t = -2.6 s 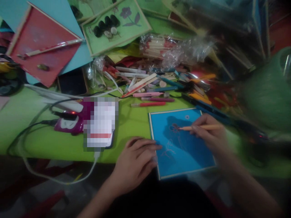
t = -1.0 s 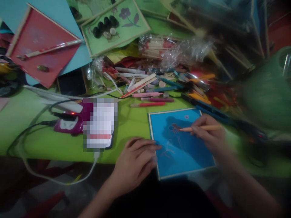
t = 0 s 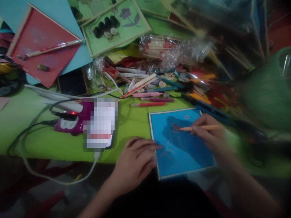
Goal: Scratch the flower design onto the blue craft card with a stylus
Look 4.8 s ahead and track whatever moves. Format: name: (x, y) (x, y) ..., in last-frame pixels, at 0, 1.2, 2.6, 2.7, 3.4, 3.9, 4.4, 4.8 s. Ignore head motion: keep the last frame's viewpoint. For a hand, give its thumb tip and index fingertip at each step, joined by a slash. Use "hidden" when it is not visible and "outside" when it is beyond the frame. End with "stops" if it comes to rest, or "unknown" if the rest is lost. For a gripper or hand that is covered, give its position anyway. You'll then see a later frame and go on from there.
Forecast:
orange stylus pen: (201, 128) (223, 121) (209, 116) stops
left hand: (156, 158)/(159, 158) (155, 158)/(158, 158) (152, 152)/(154, 153) stops
right hand: (191, 126)/(194, 129) (216, 117)/(218, 118) (198, 112)/(205, 116) stops

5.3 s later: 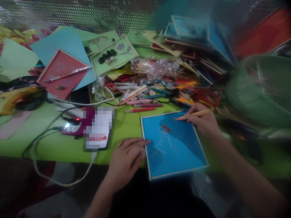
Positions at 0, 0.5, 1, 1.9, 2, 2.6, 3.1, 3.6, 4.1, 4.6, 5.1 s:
orange stylus pen: (192, 116) (193, 116) (192, 115) (178, 125) (177, 125) (177, 127) (176, 126) (178, 125) (181, 125) (178, 125) (176, 127)
right hand: (184, 114)/(190, 116) (184, 114)/(190, 116) (184, 113)/(190, 116) (170, 125)/(175, 125) (168, 126)/(174, 127) (169, 127)/(176, 128) (167, 125)/(174, 127) (170, 124)/(177, 125) (174, 125)/(179, 126) (170, 124)/(177, 126) (169, 126)/(175, 128)

